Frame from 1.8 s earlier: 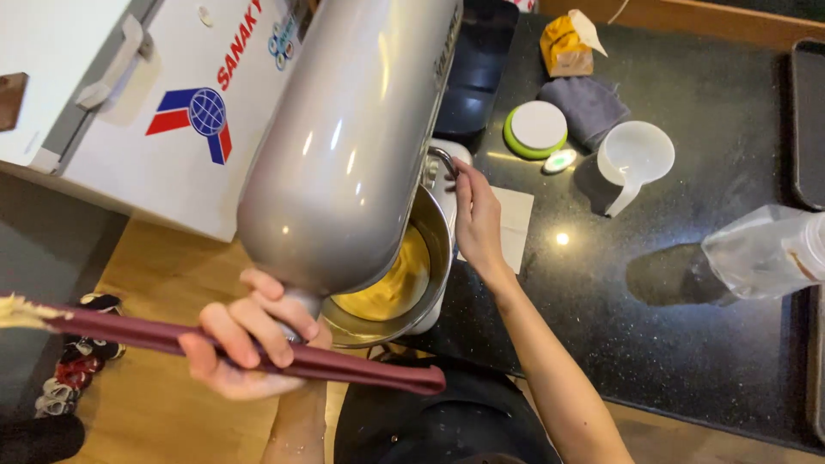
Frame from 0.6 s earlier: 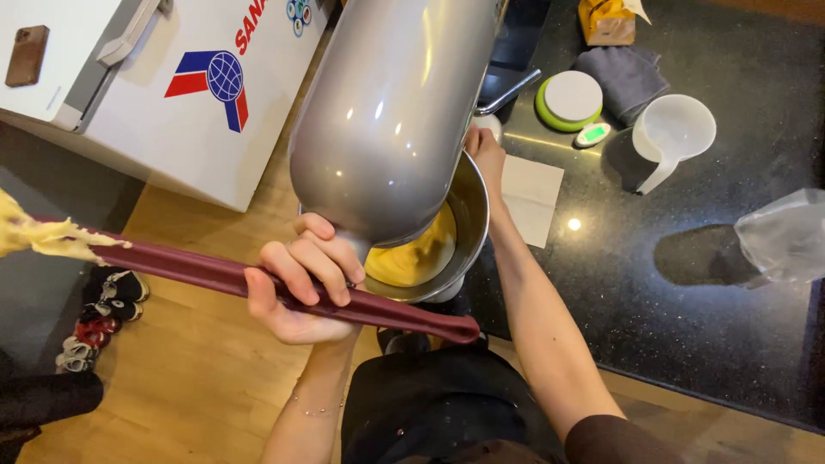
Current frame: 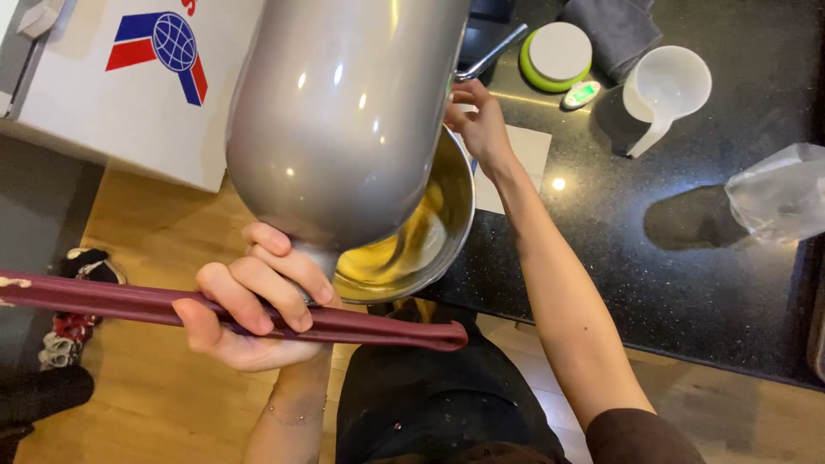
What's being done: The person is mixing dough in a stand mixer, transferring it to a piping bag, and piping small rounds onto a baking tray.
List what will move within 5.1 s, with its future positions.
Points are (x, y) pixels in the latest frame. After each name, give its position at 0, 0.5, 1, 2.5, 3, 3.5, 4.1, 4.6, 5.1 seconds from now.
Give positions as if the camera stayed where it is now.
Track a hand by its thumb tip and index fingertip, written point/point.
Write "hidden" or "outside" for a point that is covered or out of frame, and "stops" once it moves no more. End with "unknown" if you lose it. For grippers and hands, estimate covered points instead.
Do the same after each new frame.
spatula with maroon handle: (168, 307) (160, 311) (118, 308) (622, 215) (379, 291) (122, 372) (84, 252) (93, 240) (191, 188)
left hand: (172, 302)/(263, 317) (188, 309)/(272, 321) (157, 298)/(248, 325) unknown
right hand: (442, 104)/(445, 92) (447, 104)/(449, 88) (458, 116)/(457, 99) (603, 286)/(532, 278) (548, 362)/(483, 311) (489, 237)/(470, 250) (448, 77)/(457, 89) (459, 84)/(461, 84) (455, 72)/(457, 78)

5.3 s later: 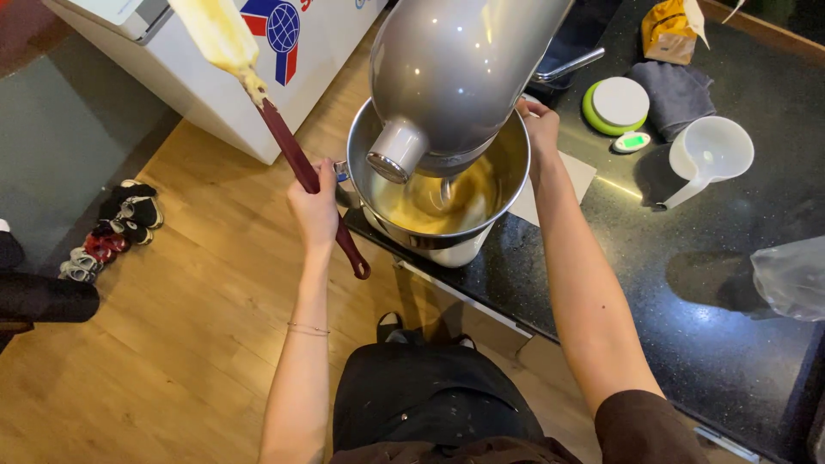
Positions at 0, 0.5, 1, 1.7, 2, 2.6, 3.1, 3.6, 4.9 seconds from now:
right hand: (517, 96)/(516, 105) (519, 97)/(518, 104) (517, 97)/(516, 105) (515, 97)/(518, 115) (515, 98)/(521, 115) (511, 103)/(515, 117) (506, 110)/(520, 96) (512, 109)/(519, 95) (501, 121)/(517, 103)

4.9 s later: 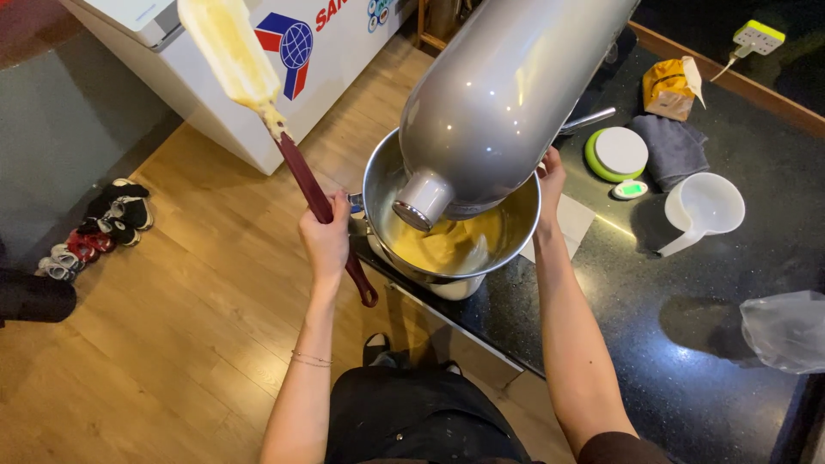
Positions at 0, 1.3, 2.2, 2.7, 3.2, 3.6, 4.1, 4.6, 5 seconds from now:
spatula with maroon handle: (286, 147) (222, 228) outside outside (645, 267) (555, 342) (522, 319) (543, 334) (502, 327)
silver tilt-head stand mixer: (503, 103) (488, 119) (611, 25) outside (523, 42) stops
metal spiral dough hook: (463, 219) (463, 219) (463, 219) (463, 219) (462, 184) (445, 188) (439, 218) (419, 211) (372, 205)
left hand: (342, 193)/(346, 203) (326, 237)/(351, 244) outside outside (478, 142)/(500, 142) (472, 153)/(478, 165) (457, 177)/(443, 167) (417, 221)/(410, 188) (370, 215)/(368, 186)
right hand: (513, 159)/(528, 143) (635, 122)/(596, 107) (722, 176)/(664, 169) (655, 39)/outside (582, 299)/(563, 278) (482, 353)/(472, 334) (482, 360)/(463, 336) (557, 398)/(546, 388) (517, 363)/(525, 323)

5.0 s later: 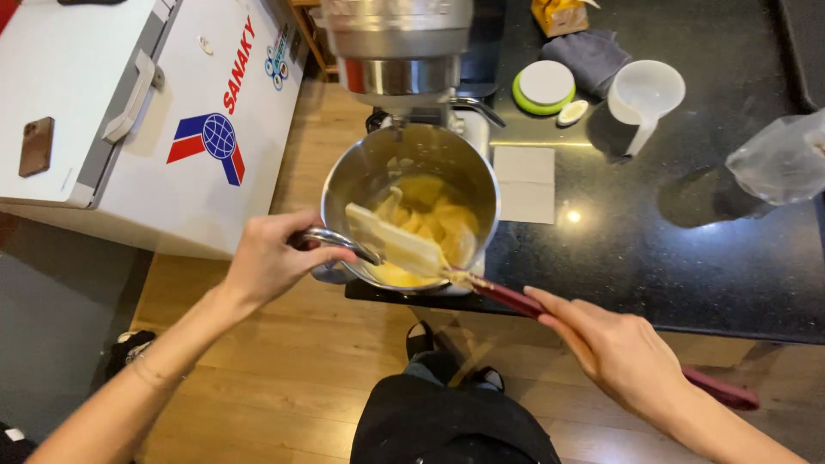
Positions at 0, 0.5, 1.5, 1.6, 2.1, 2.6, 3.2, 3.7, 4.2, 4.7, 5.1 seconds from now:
spatula with maroon handle: (516, 299) (516, 244) (538, 241) (551, 229) (486, 202) (507, 217) (487, 267) (483, 202) (506, 148) stops
metal spiral dough hook: (351, 247) (348, 228) (360, 237) (359, 234) (366, 233) (338, 226) (353, 232) (342, 264) (467, 210) (560, 170) (554, 166)
paper napkin: (523, 184) (523, 184) (523, 184) (523, 184) (523, 184) (523, 184) (523, 184) (523, 184) (523, 184) (523, 184) (541, 180)
left hand: (349, 260)/(336, 236) (342, 235)/(331, 228) (377, 285)/(347, 259) (377, 283)/(349, 258) (388, 288)/(355, 258) (344, 256)/(327, 241) (334, 277)/(303, 248) (313, 281)/(294, 269) unknown
right hand: (545, 325)/(534, 285) (582, 284)/(540, 230) (578, 256)/(580, 233) (582, 246)/(592, 233) (466, 218)/(457, 186) (535, 240)/(532, 213) (489, 284)/(447, 234) (533, 227)/(487, 174) (552, 165)/(544, 151) (544, 247)/(542, 220) (640, 234)/(637, 217)

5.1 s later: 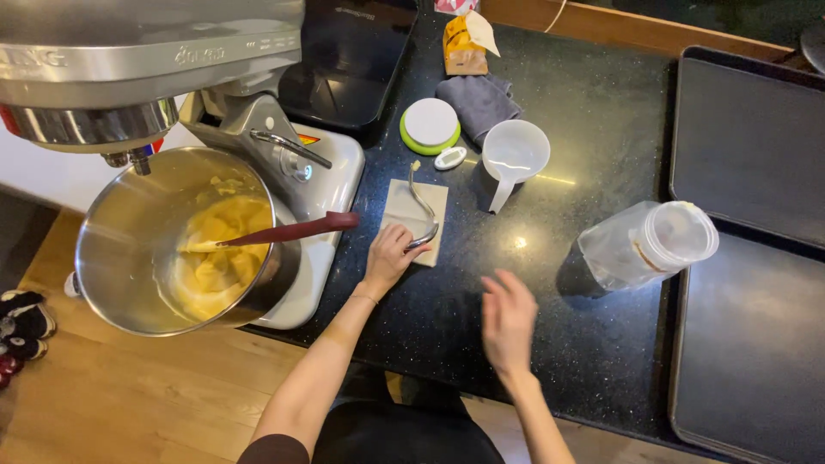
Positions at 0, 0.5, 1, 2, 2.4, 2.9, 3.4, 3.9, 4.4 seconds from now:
spatula with maroon handle: (268, 235) (268, 235) (268, 235) (557, 348) (524, 336) (541, 309) (521, 355) (515, 369) (536, 320)
steel mixing bowl: (184, 241) (184, 241) (246, 250) (440, 339) (422, 387) (400, 352) (410, 332) (455, 337) (440, 266)
metal spiral dough hook: (424, 211) (416, 183) stops
clear jar lined with piping bag: (647, 245) (653, 260) (611, 275) stops
paper napkin: (414, 222) (403, 183) stops
left hand: (427, 248)/(407, 246) (419, 272)/(404, 250) (162, 277)/(205, 250) (353, 289)/(384, 242) (394, 306)/(437, 273) (381, 273)/(427, 257) (364, 250)/(417, 240) (367, 276)/(417, 245) (326, 275)/(361, 236)
right hand: (486, 296)/(487, 279) (652, 284)/(668, 287) (384, 308)/(402, 250) (586, 358)/(581, 329) (525, 313)/(518, 295) (555, 299)/(548, 270) (523, 363)/(532, 344) (536, 376)/(536, 366) (591, 361)/(583, 355)

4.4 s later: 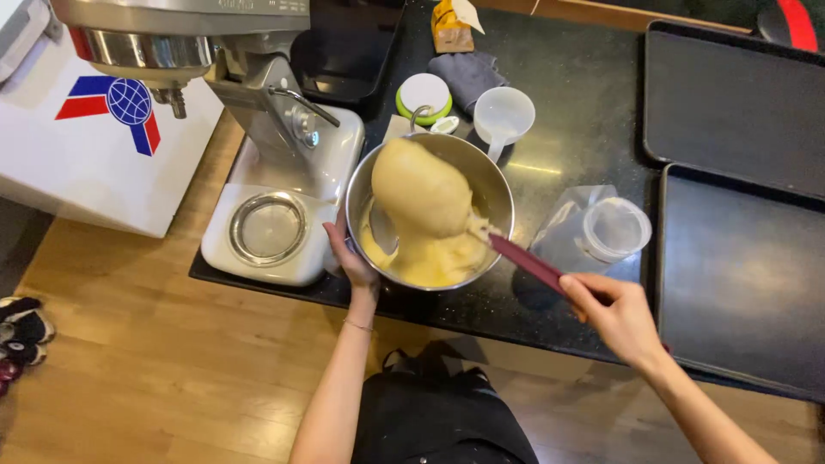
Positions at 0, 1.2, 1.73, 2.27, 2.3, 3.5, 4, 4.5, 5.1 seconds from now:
spatula with maroon handle: (516, 255) (594, 155) (701, 136) outside outside outside (821, 157) (543, 121) (517, 180)
steel mixing bowl: (429, 211) (445, 201) (445, 201) (445, 201) (445, 201) (445, 201) (445, 201) (435, 179) (422, 190)
clear jar lined with piping bag: (593, 232) (595, 243) (543, 228) (704, 162) (710, 162) (640, 196) (628, 221) (620, 217) (620, 217)
left hand: (329, 228)/(358, 196) (633, 261)/(568, 219) (599, 247)/(511, 166) (812, 198)/(741, 63) (815, 194)/(746, 61) (696, 212)/(635, 165) (647, 262)/(598, 200) (346, 225)/(353, 194) (356, 192)/(386, 162)
right hand: (565, 289)/(560, 288) (660, 174)/(642, 179) outside/(819, 173) outside outside outside outside (555, 120)/(541, 109) (519, 191)/(527, 175)

